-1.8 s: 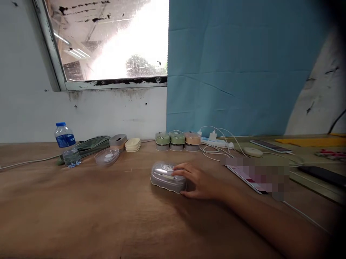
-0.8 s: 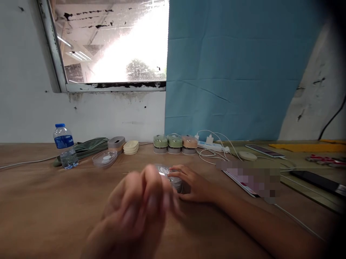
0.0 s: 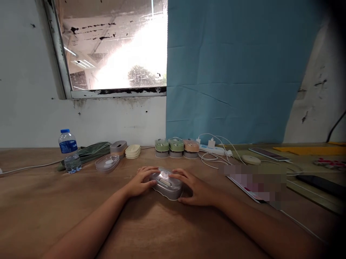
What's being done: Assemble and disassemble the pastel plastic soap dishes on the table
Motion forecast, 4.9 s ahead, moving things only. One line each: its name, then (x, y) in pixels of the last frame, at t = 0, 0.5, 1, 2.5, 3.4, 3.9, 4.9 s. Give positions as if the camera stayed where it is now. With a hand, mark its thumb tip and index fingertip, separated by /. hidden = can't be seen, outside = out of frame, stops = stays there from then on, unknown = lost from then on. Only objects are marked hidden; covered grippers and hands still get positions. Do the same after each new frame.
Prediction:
assembled gray soap dish: (167, 185) (147, 160) (147, 152) stops
cream soap dish base: (132, 149) (132, 149) (132, 149) (163, 195) (166, 201) (165, 200) (161, 196)
gray slotted soap dish tray: (118, 146) (118, 146) (118, 146) hidden (166, 188) (166, 188) (162, 186)
clear soap dish lid: (107, 163) (107, 163) (107, 163) (107, 163) (107, 163) (112, 162) (161, 181)
left hand: (157, 182)/(162, 173) (120, 162)/(120, 161) (111, 163)/(111, 161) unknown
right hand: (182, 202)/(171, 177) (147, 168)/(146, 159) (140, 157)/(142, 153) (181, 194)/(175, 193) (181, 203)/(171, 192) (181, 202)/(171, 191) (178, 198)/(168, 178)

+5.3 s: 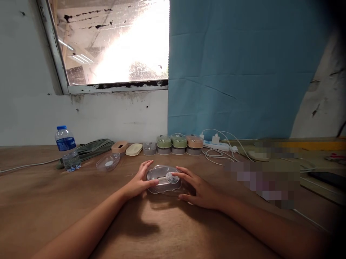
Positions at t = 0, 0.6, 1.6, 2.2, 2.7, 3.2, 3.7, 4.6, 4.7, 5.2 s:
cream soap dish base: (167, 198) (171, 202) (172, 209) (166, 208) hidden hidden hidden hidden hidden hidden
gray slotted soap dish tray: (164, 183) (171, 189) (170, 195) (164, 194) (147, 164) (146, 144) (150, 143) stops
clear soap dish lid: (164, 177) (170, 182) (170, 188) (164, 187) (146, 159) (146, 140) (150, 139) stops
cream soap dish base: (134, 149) (134, 149) (134, 149) (134, 149) (134, 149) (134, 149) (131, 149) (169, 192) (168, 191) (166, 187)
pink slotted soap dish tray: (119, 147) (119, 147) (119, 147) (119, 147) (119, 147) (119, 147) (119, 147) (125, 145) (124, 145) (145, 141)
left hand: (157, 182)/(154, 161) (159, 202)/(155, 166) (162, 213)/(168, 179) (153, 206)/(155, 177) (131, 166)/(125, 158) (128, 167)/(125, 165) (125, 164)/(120, 164) (127, 151)/(123, 147) (127, 151)/(124, 149) (139, 149)/(139, 145)
right hand: (181, 197)/(173, 175) (183, 191)/(175, 176) (188, 208)/(177, 183) (186, 206)/(166, 191) (149, 173)/(145, 156) (142, 148)/(144, 139) (133, 155)/(134, 151) (189, 189)/(181, 190) (189, 190)/(182, 188) (184, 177)/(173, 173)

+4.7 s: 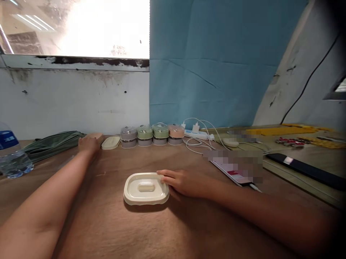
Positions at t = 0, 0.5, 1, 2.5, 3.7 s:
cream soap dish base: (146, 189) (142, 186) (140, 200) (139, 202) (143, 204)
pink slotted soap dish tray: (97, 137) (120, 132) (141, 183) (141, 187) (145, 188)
clear soap dish lid: (66, 162) (66, 162) (66, 162) (138, 170) (144, 179)
left hand: (100, 145)/(96, 143) (109, 143)/(110, 137) (126, 201)/(134, 195) (122, 163)/(125, 168) (113, 153)/(113, 143)
right hand: (168, 185)/(161, 183) (163, 172)/(151, 169) (158, 198)/(143, 179) (155, 193)/(145, 170) (159, 200)/(150, 177)

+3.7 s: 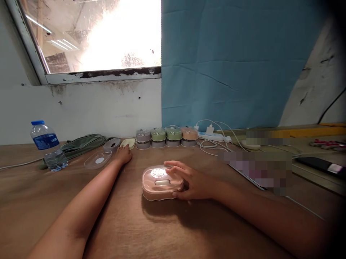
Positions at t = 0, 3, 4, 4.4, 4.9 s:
pink slotted soap dish tray: (162, 185) (127, 144) stops
clear soap dish lid: (161, 176) (127, 140) stops
cream soap dish base: (128, 143) (106, 196) (106, 196) (106, 196) (148, 193)
gray slotted soap dish tray: (112, 144) hidden (129, 141) (145, 162) (144, 162)
right hand: (176, 196)/(166, 174) (178, 185)/(171, 174) (176, 184)/(170, 176) (177, 184)/(170, 177) (171, 187)/(163, 184)

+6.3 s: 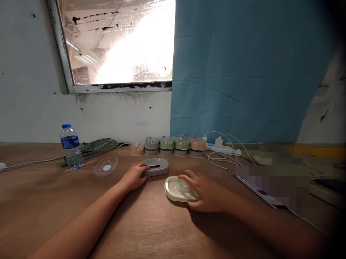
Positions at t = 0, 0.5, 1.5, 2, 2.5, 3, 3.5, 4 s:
cream soap dish base: (180, 189) (169, 191) (169, 200) (169, 202) (168, 202) (169, 203) (165, 203) hidden
gray slotted soap dish tray: (155, 167) (170, 170) (169, 186) (169, 189) (168, 190) (169, 191) (164, 190) (118, 148)
clear soap dish lid: (106, 166) (106, 166) (141, 169) (169, 171) (169, 182) (169, 183) (165, 182) (118, 144)
left hand: (148, 175)/(151, 169) (158, 182)/(161, 174) (121, 166)/(120, 167) (154, 162)/(159, 162) (160, 178)/(164, 171) (160, 208)/(167, 174) (151, 202)/(162, 173) (122, 152)/(110, 145)
right hand: (189, 203)/(179, 180) (179, 198)/(188, 159) (183, 202)/(173, 177) (182, 194)/(179, 166) (182, 197)/(173, 176) (186, 203)/(174, 178) (184, 202)/(177, 168) (182, 201)/(175, 188)

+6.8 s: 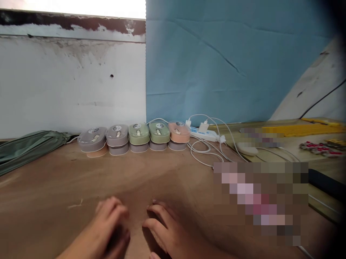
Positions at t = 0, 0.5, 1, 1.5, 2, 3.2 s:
gray slotted soap dish tray: (92, 141) (92, 141) (92, 141) (90, 140) (94, 190) outside
clear soap dish lid: (92, 135) (92, 135) (92, 135) (90, 134) (93, 178) outside
right hand: outside/(144, 227) outside/(144, 228) (156, 246)/(150, 244) (159, 251)/(151, 254) (155, 251)/(141, 232) outside

